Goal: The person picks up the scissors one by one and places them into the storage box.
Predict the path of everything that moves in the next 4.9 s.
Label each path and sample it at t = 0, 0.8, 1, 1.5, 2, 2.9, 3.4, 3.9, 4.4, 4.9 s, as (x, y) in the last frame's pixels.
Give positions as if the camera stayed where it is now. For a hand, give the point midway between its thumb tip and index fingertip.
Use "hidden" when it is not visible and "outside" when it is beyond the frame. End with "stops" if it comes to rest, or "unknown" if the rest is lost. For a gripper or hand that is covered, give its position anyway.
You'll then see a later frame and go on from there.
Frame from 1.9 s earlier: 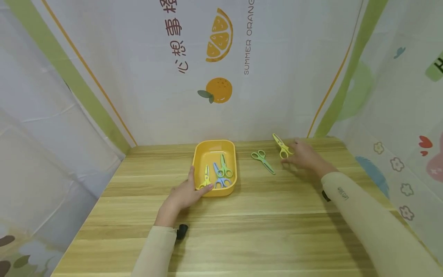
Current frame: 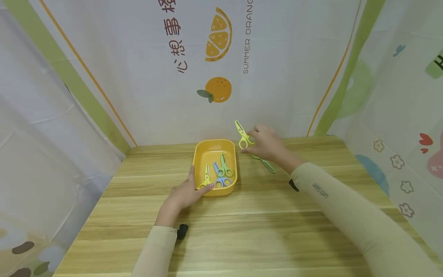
yellow scissors: (244, 135) (222, 155) (222, 158) (216, 167) (219, 163) stops
right hand: (240, 144) (218, 164) (217, 166) (210, 162) (218, 157) (243, 144) (257, 160) (255, 161) (258, 173) (267, 177)

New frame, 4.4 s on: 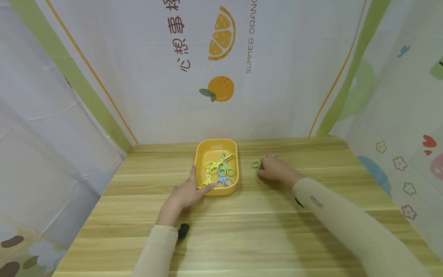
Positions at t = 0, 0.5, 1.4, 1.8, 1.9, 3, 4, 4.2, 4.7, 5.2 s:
light green scissors: (262, 162) (266, 163) (267, 162) (267, 163) (267, 163) (267, 162) (265, 152) (263, 149) (252, 144) (245, 144)
right hand: (259, 173) (269, 177) (265, 170) (264, 173) (265, 172) (262, 175) (260, 160) (258, 157) (248, 153) (240, 153)

